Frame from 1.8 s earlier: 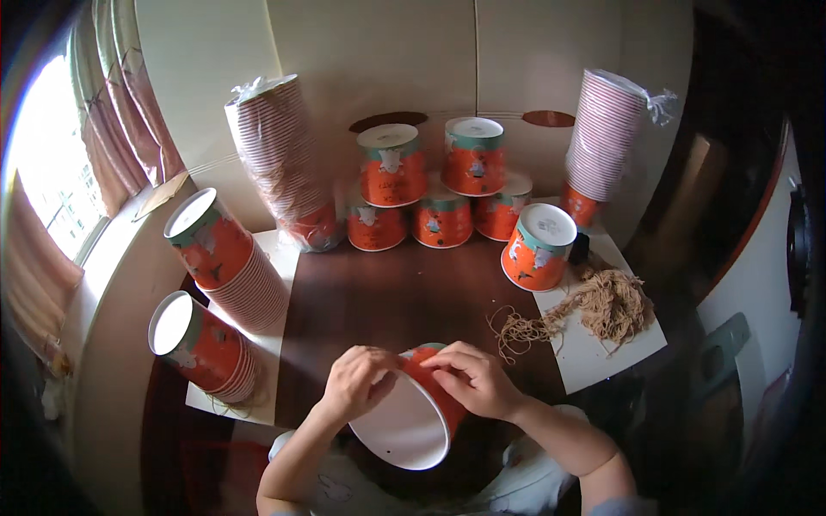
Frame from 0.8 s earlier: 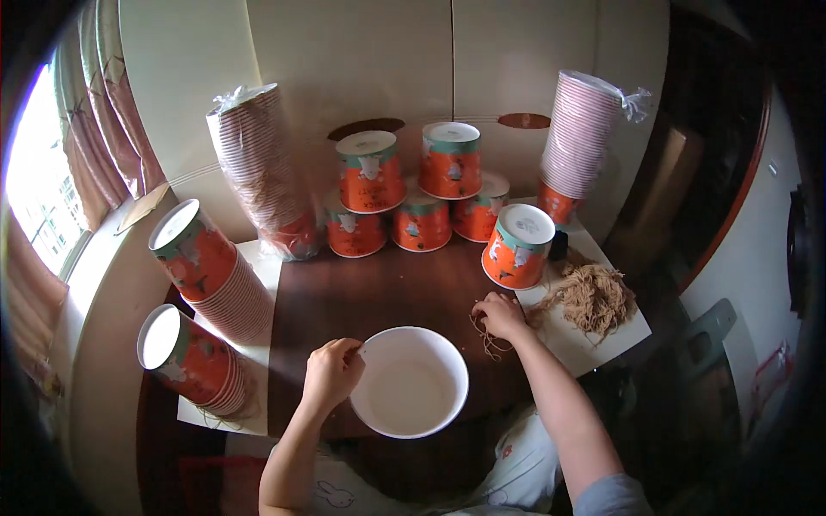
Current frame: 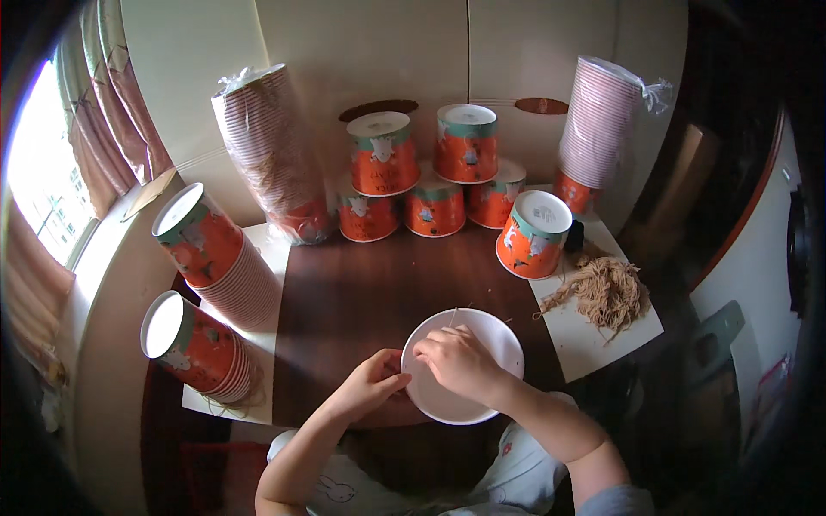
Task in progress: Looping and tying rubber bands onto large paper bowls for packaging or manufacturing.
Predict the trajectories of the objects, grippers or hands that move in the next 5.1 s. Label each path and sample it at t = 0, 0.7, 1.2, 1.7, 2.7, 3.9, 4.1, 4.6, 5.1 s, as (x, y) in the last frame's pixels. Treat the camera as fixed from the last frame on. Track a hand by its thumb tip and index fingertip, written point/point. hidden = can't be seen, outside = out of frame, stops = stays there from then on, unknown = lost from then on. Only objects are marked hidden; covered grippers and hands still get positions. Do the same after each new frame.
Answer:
length of brown twine: (452, 322) (447, 325) (447, 325) (448, 332) (414, 359) (395, 360) (396, 355) (391, 358) (390, 361)
left hand: (408, 375)/(410, 359) (408, 378)/(409, 359) (396, 369)/(401, 362) (383, 365)/(382, 362) (370, 343)/(372, 346) (390, 359)/(389, 357) (394, 364)/(390, 356) (380, 358)/(378, 353) (383, 377)/(382, 369)
right hand: (424, 357)/(421, 353) (414, 362)/(415, 361) (412, 362)/(414, 363) (498, 288)/(497, 283) (429, 363)/(427, 353) (396, 382)/(397, 379) (399, 364)/(402, 357) (395, 360)/(400, 351) (394, 360)/(400, 349)

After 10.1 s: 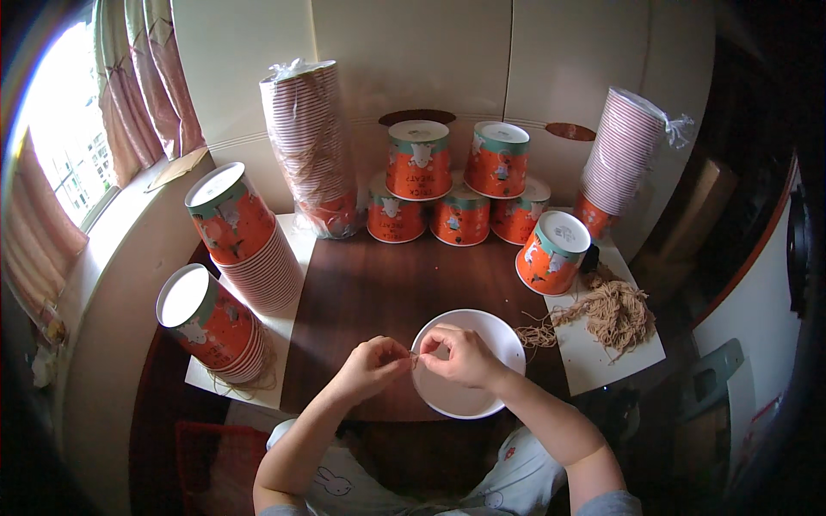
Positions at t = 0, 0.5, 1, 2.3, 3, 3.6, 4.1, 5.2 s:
large orange paper bowl: (467, 364) (467, 364) (467, 364) (467, 364) (467, 364) (455, 369) (425, 348) (410, 312)
length of brown twine: (416, 356) (413, 358) (415, 358) (417, 351) (421, 351) (472, 313) (467, 321) (425, 342)
left hand: (409, 361)/(407, 357) (404, 359)/(404, 361) (402, 354)/(404, 357) (411, 363)/(411, 350) (414, 365)/(413, 357) (399, 352)/(395, 344) (401, 353)/(395, 342) (425, 360)/(430, 359)
right hand: (424, 357)/(426, 352) (422, 360)/(422, 355) (424, 357)/(425, 351) (422, 348)/(419, 335) (425, 341)/(425, 334) (596, 237)/(592, 229) (514, 304)/(502, 284) (428, 349)/(425, 336)

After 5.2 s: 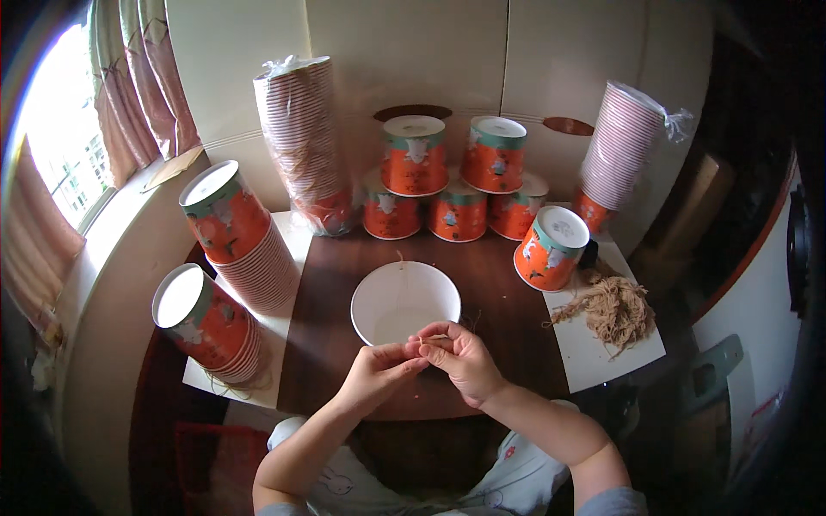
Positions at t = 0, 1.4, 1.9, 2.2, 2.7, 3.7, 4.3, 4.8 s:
large orange paper bowl: (405, 310) (418, 315) (422, 315) (427, 315) (435, 310) stops
length of brown twine: (421, 341) (422, 308) (428, 304) (438, 302) (443, 296) (441, 323) (427, 325) (433, 326)
left hand: (421, 358)/(426, 357) (388, 365)/(394, 362) (389, 364)/(394, 359) (393, 359)/(397, 353) (420, 363)/(417, 353) (372, 339)/(376, 340) (414, 339)/(416, 339) (409, 335)/(411, 337)
right hand: (424, 347)/(421, 334) (422, 354)/(422, 350) (421, 356)/(420, 357) (421, 358)/(419, 357) (429, 346)/(426, 344) (439, 323)/(438, 315) (437, 330)/(431, 332) (451, 323)/(455, 323)

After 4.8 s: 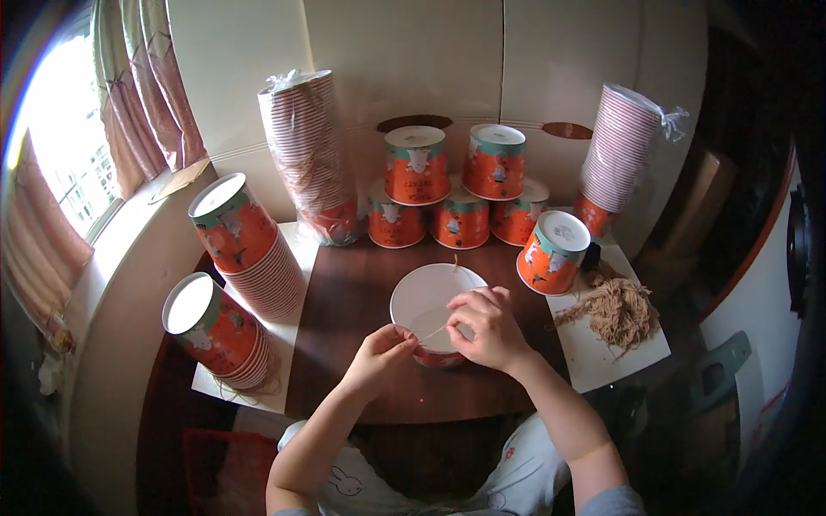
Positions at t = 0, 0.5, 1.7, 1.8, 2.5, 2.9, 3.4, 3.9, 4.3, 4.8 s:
length of brown twine: (436, 330) (433, 349) (425, 344) (424, 344) (430, 344) (428, 348) (432, 345) (458, 314) (459, 313) (466, 312)
left hand: (413, 339)/(415, 342) (417, 350)/(410, 347) (410, 352)/(412, 344) (411, 352)/(413, 343) (419, 348)/(418, 341) (420, 349)/(419, 339) (416, 351)/(414, 342) (413, 352)/(417, 336) (427, 351)/(426, 348) (406, 338)/(406, 338)
right hand: (453, 328)/(458, 327) (429, 355)/(433, 346) (427, 348)/(435, 338) (427, 348)/(435, 338) (430, 350)/(438, 338) (437, 355)/(438, 343) (439, 353)/(443, 346) (433, 345)/(434, 344) (439, 339)/(438, 338) (440, 341)/(443, 339)

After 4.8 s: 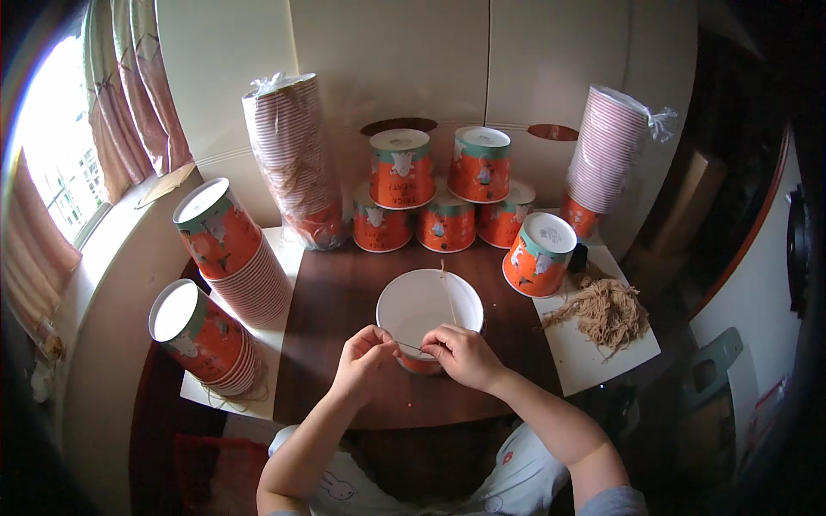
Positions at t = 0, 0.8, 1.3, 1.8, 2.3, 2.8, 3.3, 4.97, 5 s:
large orange paper bowl: (430, 320) (430, 320) (430, 320) (430, 320) (431, 323) (454, 364) (271, 286) (197, 333) (197, 333)
length of brown twine: (452, 316) (449, 316) (448, 312) (432, 339) (438, 327) (457, 354) (336, 351) hidden hidden
left hand: (391, 344)/(392, 344) (409, 349)/(410, 350) (405, 358)/(404, 349) (410, 357)/(406, 353) (414, 364)/(410, 360) (389, 332)/(372, 317) (231, 324)/(226, 323) (376, 374)/(378, 355) (403, 382)/(405, 362)
right hand: (426, 346)/(429, 343) (426, 348)/(430, 344) (428, 343)/(431, 340) (418, 333)/(426, 316) (467, 277)/(473, 270) (453, 312)/(466, 302) (329, 429)/(326, 419) (430, 409)/(424, 392) (427, 408)/(422, 389)

